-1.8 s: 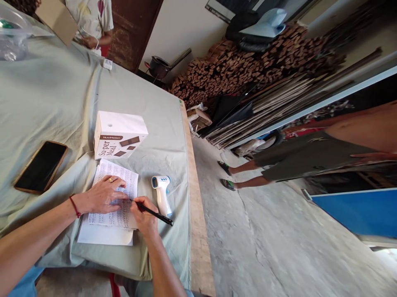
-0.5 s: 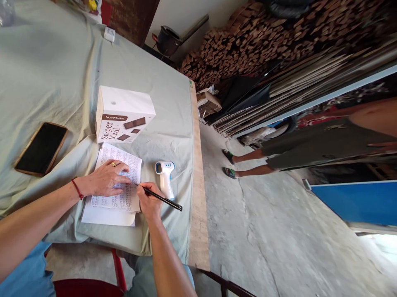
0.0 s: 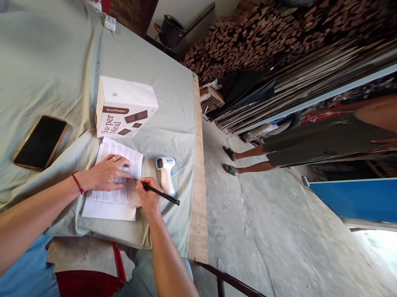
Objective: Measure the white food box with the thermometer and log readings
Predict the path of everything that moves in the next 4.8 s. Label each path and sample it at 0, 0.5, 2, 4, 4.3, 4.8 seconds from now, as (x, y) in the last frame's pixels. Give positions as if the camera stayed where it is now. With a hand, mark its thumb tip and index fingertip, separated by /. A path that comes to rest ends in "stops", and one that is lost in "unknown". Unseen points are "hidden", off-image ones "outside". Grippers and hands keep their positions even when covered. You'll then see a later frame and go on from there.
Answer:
black pen: (159, 192) (159, 192) (161, 193) (139, 196) stops
white and blue infrared thermometer: (166, 172) (166, 172) (166, 172) (166, 167) (165, 163) (148, 159)
white Super Meal food box: (125, 108) (125, 108) (125, 108) hidden (131, 120) (134, 120)
right hand: (139, 181)/(138, 183) (139, 181)/(138, 184) (141, 182)/(140, 185) (158, 176)/(163, 167) (161, 173)/(161, 166) (150, 172)/(144, 161)

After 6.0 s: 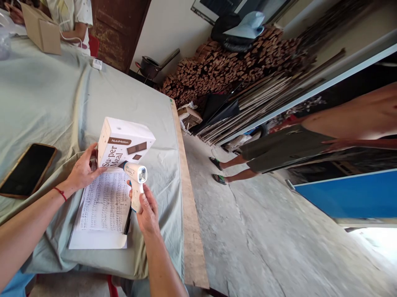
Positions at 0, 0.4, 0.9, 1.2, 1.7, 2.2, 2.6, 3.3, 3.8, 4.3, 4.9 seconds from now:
black pen: (128, 219) (128, 219) (132, 226) (144, 205) (151, 218) stops
white and blue infrared thermometer: (136, 181) (153, 185) (154, 190) stops
white Super Meal food box: (124, 144) (116, 141) (119, 142) stops
left hand: (106, 167)/(99, 144) (98, 162)/(89, 142) (114, 194)/(116, 189) (115, 207)/(119, 198) (116, 208)/(121, 202) stops
right hand: (141, 193)/(137, 182) (152, 193)/(155, 187) (135, 203)/(134, 193) (145, 203)/(145, 190) (139, 204)/(138, 201) (133, 206)/(133, 207) (132, 206)/(130, 207) (133, 206)/(131, 208) (134, 207)/(132, 208) (134, 206)/(133, 209) (138, 206)/(135, 209)

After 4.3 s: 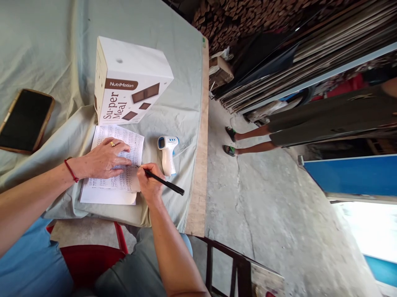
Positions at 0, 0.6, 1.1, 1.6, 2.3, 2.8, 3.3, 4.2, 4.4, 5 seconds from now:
black pen: (161, 180) (165, 180) (164, 182) (147, 182) (147, 182) (147, 182) (147, 182) (146, 177) (151, 175) (165, 179)
white and blue infrared thermometer: (168, 152) (168, 152) (168, 152) (168, 150) (148, 137) (148, 137) (149, 137) (164, 152) stops
white Super Meal food box: (130, 83) (130, 83) (130, 83) (129, 83) (133, 88) (136, 89) (137, 89) (128, 78) stops
left hand: (122, 169)/(129, 165) (122, 169)/(129, 165) (123, 168)/(127, 167) (109, 120)/(99, 93) (111, 112)/(110, 100) (114, 115)/(112, 101) (115, 122)/(103, 98) (125, 167)/(125, 159) (122, 173)/(127, 162) (122, 172)/(129, 166)
right hand: (142, 168)/(140, 170) (146, 168)/(143, 170) (146, 167)/(145, 169) (158, 158)/(164, 149) (148, 151)/(143, 140) (149, 152)/(145, 141) (151, 152)/(145, 141) (144, 170)/(143, 162) (153, 169)/(147, 159) (141, 169)/(140, 168)

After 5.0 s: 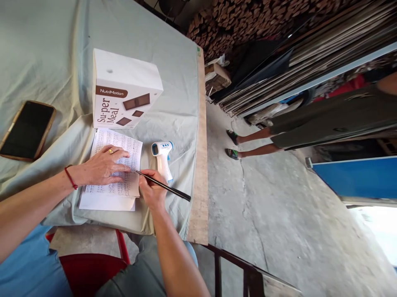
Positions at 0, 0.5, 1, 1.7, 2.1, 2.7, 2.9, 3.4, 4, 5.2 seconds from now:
black pen: (163, 185) (160, 185) (160, 185) (160, 186) (160, 185) (165, 186) (162, 185) (139, 186) stops
white and blue infrared thermometer: (163, 157) (163, 157) (163, 157) (163, 157) (163, 157) (163, 157) (163, 157) (163, 157) (154, 150) (145, 147)
white Super Meal food box: (125, 89) (125, 89) (125, 89) (125, 89) (125, 89) (125, 89) (125, 89) (125, 89) (122, 93) (131, 102)
left hand: (122, 178)/(128, 172) (122, 178)/(128, 172) (122, 178)/(128, 172) (122, 178)/(128, 172) (122, 178)/(128, 172) (122, 179)/(128, 173) (122, 179)/(128, 173) (97, 121)/(84, 122) (103, 120)/(86, 97) (114, 133)/(101, 107)
right hand: (140, 175)/(139, 173) (138, 176)/(135, 175) (140, 175)/(137, 175) (140, 176)/(138, 176) (141, 176)/(139, 176) (145, 175)/(142, 176) (143, 175)/(140, 176) (151, 171)/(139, 162) (155, 160)/(152, 149) (149, 159)/(146, 148)

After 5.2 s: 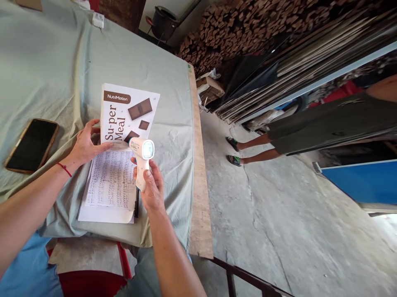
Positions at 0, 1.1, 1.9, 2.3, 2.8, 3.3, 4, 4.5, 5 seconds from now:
black pen: (137, 198) (147, 191) (154, 206) (158, 200) stops
white and blue infrared thermometer: (142, 158) (161, 167) stops
white Super Meal food box: (128, 117) (121, 110) stops
left hand: (113, 145)/(101, 122) (124, 185)/(125, 178) (123, 192)/(128, 186) stops
right hand: (146, 170)/(143, 159) (148, 185)/(141, 174) (144, 198)/(151, 184) (141, 189)/(138, 187) (140, 190)/(137, 190) (140, 190)/(136, 191) (141, 191)/(137, 191) (142, 190)/(139, 192) (143, 191)/(140, 193)

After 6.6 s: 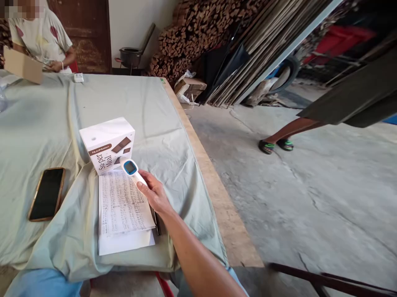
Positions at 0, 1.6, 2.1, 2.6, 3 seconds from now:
black pen: (156, 219) (156, 219) (156, 219) (160, 196) (182, 213)
white and blue infrared thermometer: (134, 173) (140, 161) (155, 172) (155, 176) (155, 176)
right hand: (138, 184)/(134, 173) (143, 172)/(137, 162) (157, 181)/(157, 175) (162, 196)/(155, 186) (171, 198)/(158, 195)

